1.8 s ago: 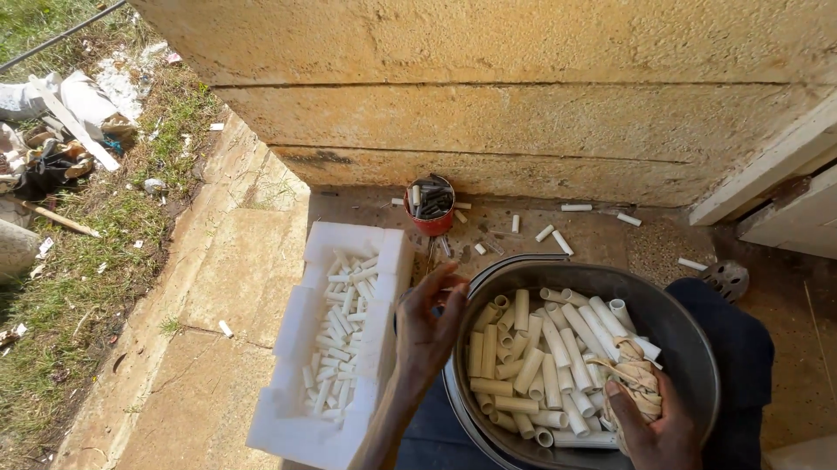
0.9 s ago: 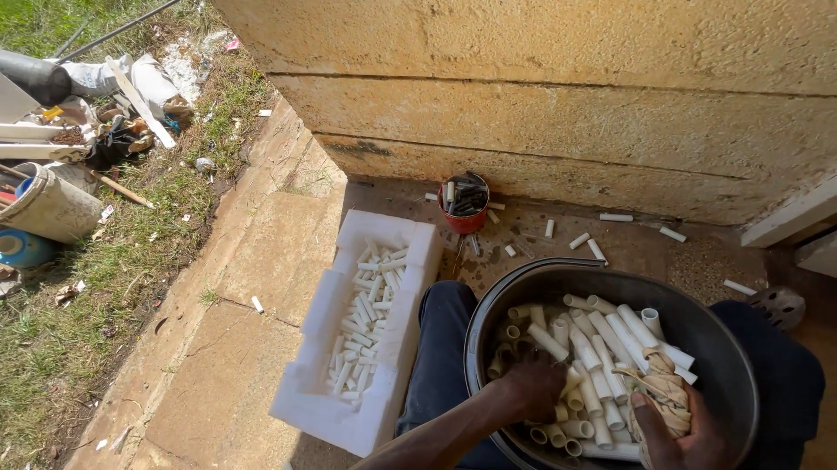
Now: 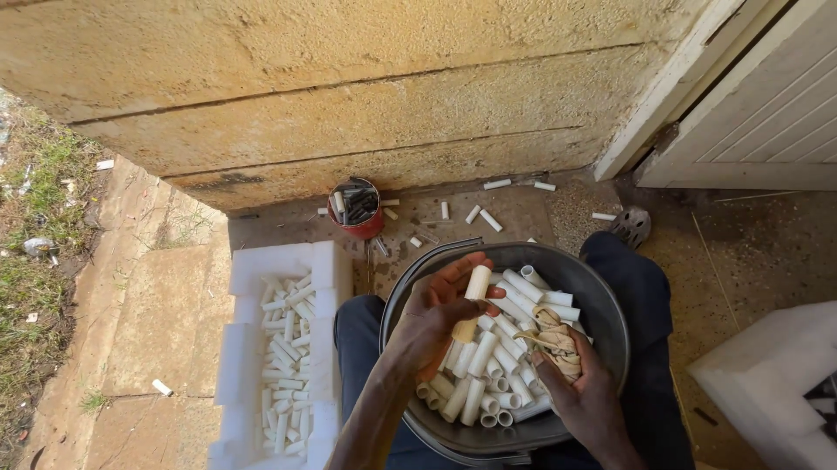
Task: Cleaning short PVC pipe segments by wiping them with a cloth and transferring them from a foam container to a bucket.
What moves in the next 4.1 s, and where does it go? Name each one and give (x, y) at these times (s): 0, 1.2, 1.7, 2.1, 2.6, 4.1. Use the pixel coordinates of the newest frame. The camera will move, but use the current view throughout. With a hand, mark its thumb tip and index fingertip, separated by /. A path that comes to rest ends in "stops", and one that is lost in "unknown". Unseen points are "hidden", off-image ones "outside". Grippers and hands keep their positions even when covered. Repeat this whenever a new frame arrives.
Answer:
beige cloth: (556, 345) (476, 319) (481, 325) (513, 283) (510, 325) (545, 342)
short white PVC pipe: (472, 300) hidden hidden (491, 330) (493, 330) (523, 339)
left hand: (487, 306)/(489, 260) (468, 288)/(495, 283) (468, 290)/(488, 291) (494, 290)/(505, 283) (472, 284)/(498, 304) (529, 384)/(516, 295)
right hand: (538, 358)/(556, 325) (476, 356)/(478, 308) (475, 354)/(477, 323) (529, 285)/(530, 270) (507, 301)/(482, 312) (535, 296)/(506, 304)

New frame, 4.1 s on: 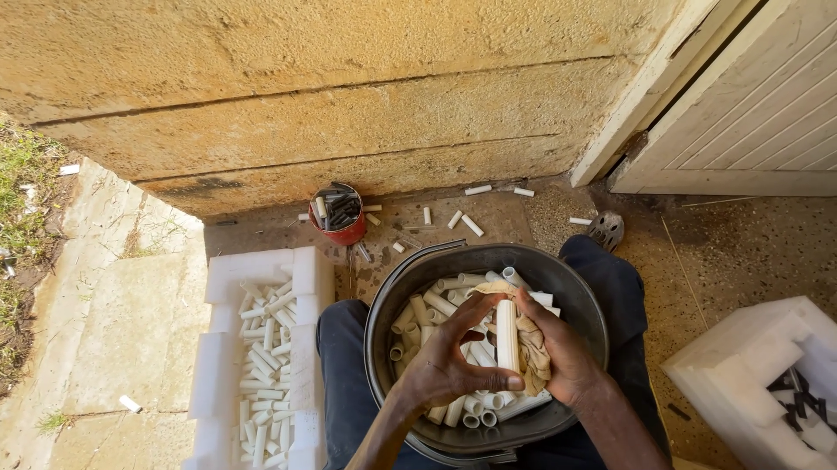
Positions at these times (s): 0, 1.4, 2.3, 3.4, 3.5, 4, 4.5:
beige cloth: (528, 339) (533, 381) (524, 352) (548, 374) (554, 364) (536, 295) (524, 249)
left hand: (515, 379)/(500, 293) (215, 413)/(214, 428) (521, 358)/(504, 321) (593, 362)/(641, 314) (595, 339)/(640, 311) (541, 215)/(549, 197) (498, 193)/(498, 185)
right hand: (518, 294)/(490, 303) (533, 332)/(511, 350) (533, 331)/(519, 330) (550, 390)/(514, 380) (534, 381)/(515, 373) (515, 293)/(521, 287) (505, 256)/(521, 242)

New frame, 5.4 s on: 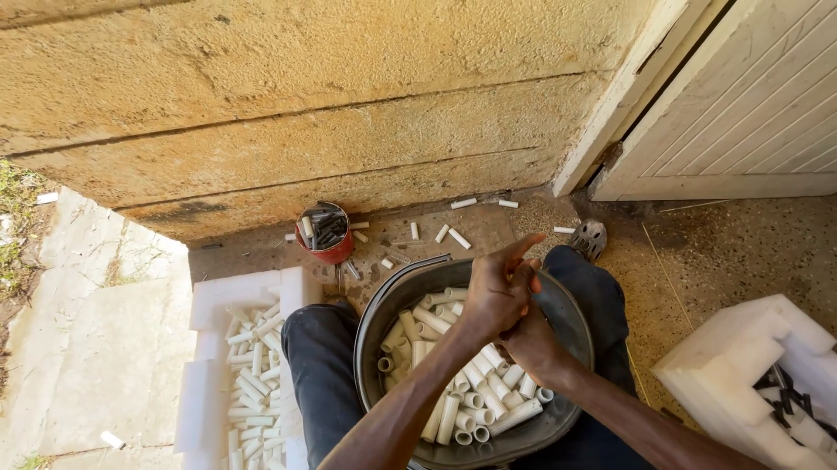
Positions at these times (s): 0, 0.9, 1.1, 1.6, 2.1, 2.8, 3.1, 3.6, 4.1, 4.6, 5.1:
beige cloth: hidden hidden (508, 256) (559, 270) (549, 288) stops
short white PVC pipe: hidden hidden hidden hidden hidden (471, 309) (443, 299) (449, 292) (457, 284) (443, 291) (426, 281)
left hand: (535, 260)/(544, 233) (475, 210)/(471, 196) (496, 201)/(499, 201) (499, 298)/(492, 285) (493, 321)/(471, 317) (490, 308)/(482, 288) (467, 298)/(453, 295) (460, 317)/(454, 316) (449, 295)/(451, 275) (448, 292)/(448, 267) (437, 277)/(434, 260)
right hand: (486, 330)/(494, 318) (481, 268)/(494, 255) (482, 278)/(493, 258) (527, 293)/(539, 272) (510, 302)/(529, 288) stops

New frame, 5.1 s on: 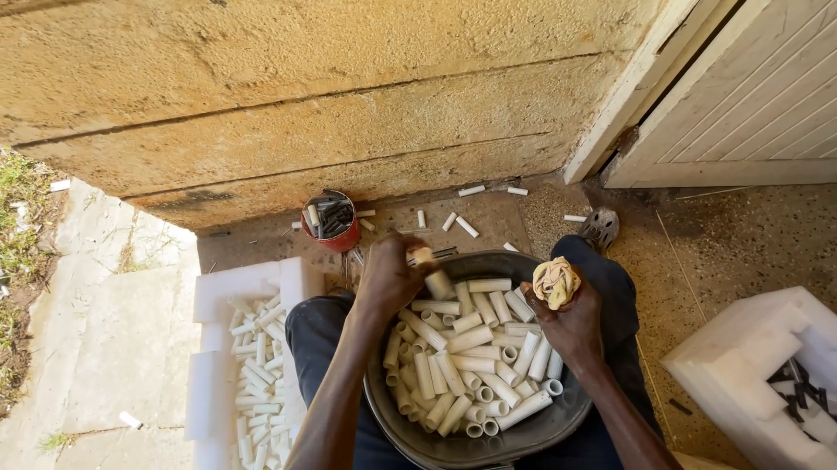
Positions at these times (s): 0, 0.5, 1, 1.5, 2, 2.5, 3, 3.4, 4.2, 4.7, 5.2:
beige cloth: (556, 282) (558, 283) (565, 271) (562, 267) (557, 275) (557, 276) (554, 280) (552, 280) (535, 279) (481, 308) (481, 278)
short white PVC pipe: (433, 273) (429, 271) (231, 382) (240, 456) hidden hidden hidden hidden hidden hidden hidden
short white PVC pipe: hidden hidden hidden hidden hidden hidden (453, 291) (455, 284) (459, 289) (478, 285) (470, 324)
left hand: (445, 269)/(442, 251) (427, 263)/(418, 247) (201, 382)/(224, 367) (234, 463)/(236, 463) (337, 325)/(344, 308) (447, 330)/(441, 334) (469, 300)/(468, 273) (460, 268)/(454, 251) (450, 261)/(454, 257) (461, 276)/(479, 263) (449, 273)/(474, 276)
right hand: (518, 292)/(540, 282) (518, 296)/(542, 281) (531, 282)/(548, 272) (526, 280)/(545, 275) (522, 286)/(536, 290) (521, 293)/(545, 276) (517, 294)/(541, 277) (518, 290)/(540, 278) (508, 297)/(530, 269) (467, 319)/(482, 290) (467, 289)/(481, 266)

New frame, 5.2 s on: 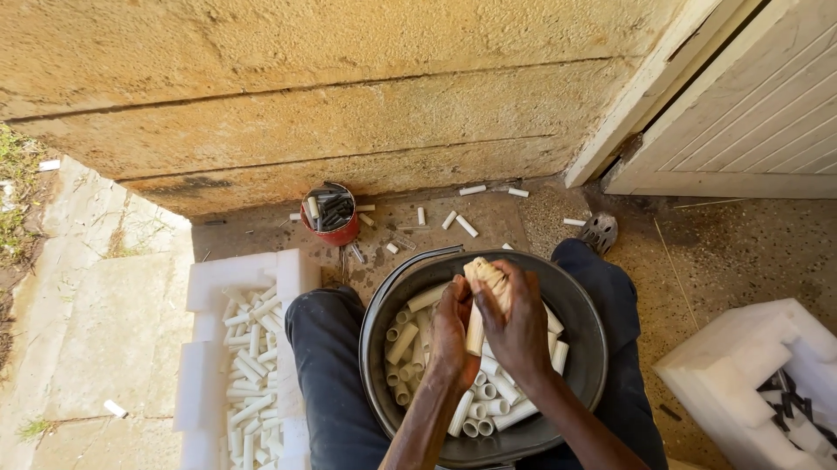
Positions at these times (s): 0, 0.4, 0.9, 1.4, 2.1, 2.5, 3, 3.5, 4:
beige cloth: (488, 281) (472, 344) (497, 312) (471, 306) (493, 278) (477, 292) (492, 283) (530, 308) (554, 316)
short white PVC pipe: (475, 326) (461, 298) (474, 331) (482, 336) (493, 344) (487, 347) (483, 330) (267, 365) hidden
left hand: (456, 274)/(480, 278) (441, 275)/(463, 270) (474, 287)/(498, 285) (447, 277)/(486, 271) (474, 292)/(476, 260) (454, 285)/(473, 294) (488, 313)/(476, 296) (238, 343)/(250, 340) (198, 426)/(199, 452)
right hand: (474, 291)/(488, 269) (460, 345)/(462, 316) (495, 313)/(504, 291) (476, 320)/(482, 286) (487, 288)/(469, 279) (483, 296)/(468, 317) (497, 289)/(489, 317) (539, 286)/(528, 293) (562, 299)/(555, 309)

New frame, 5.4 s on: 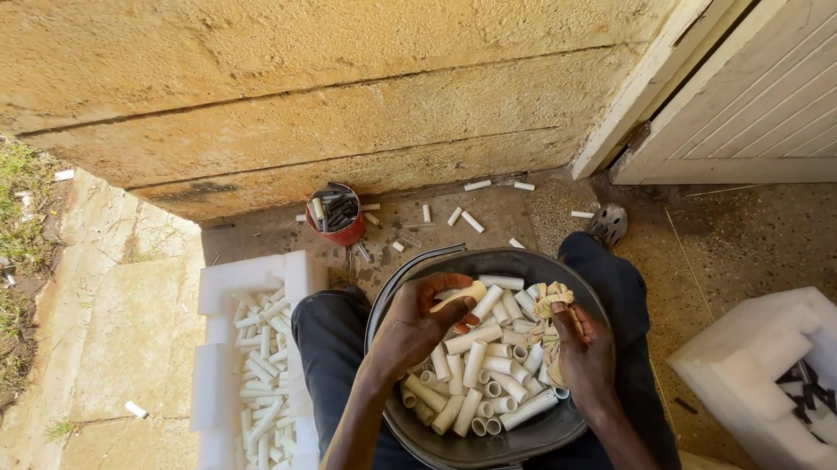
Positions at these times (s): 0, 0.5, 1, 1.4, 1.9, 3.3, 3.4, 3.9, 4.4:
beige cloth: (551, 320) (549, 313) (526, 310) (470, 325) (484, 287) (547, 387) (548, 390) (534, 350) (541, 374)
short white PVC pipe: (459, 299) (464, 308) (491, 315) (480, 296) hidden (506, 344) (506, 344) (489, 329) (501, 332)
left hand: (472, 297)/(473, 283) (475, 314)/(475, 300) (482, 321)/(495, 298) (447, 291)/(484, 291) (496, 317)/(507, 294) (509, 384)/(500, 293) (520, 398)/(498, 293) (508, 370)/(469, 272) (519, 377)/(475, 271)
right hand: (556, 306)/(545, 314) (554, 305)/(550, 329) (522, 310)/(528, 287) (472, 334)/(472, 305) (498, 295)/(496, 269) (498, 337)/(525, 356) (500, 338)/(506, 355) (532, 302)/(494, 320) (536, 336)/(524, 371)

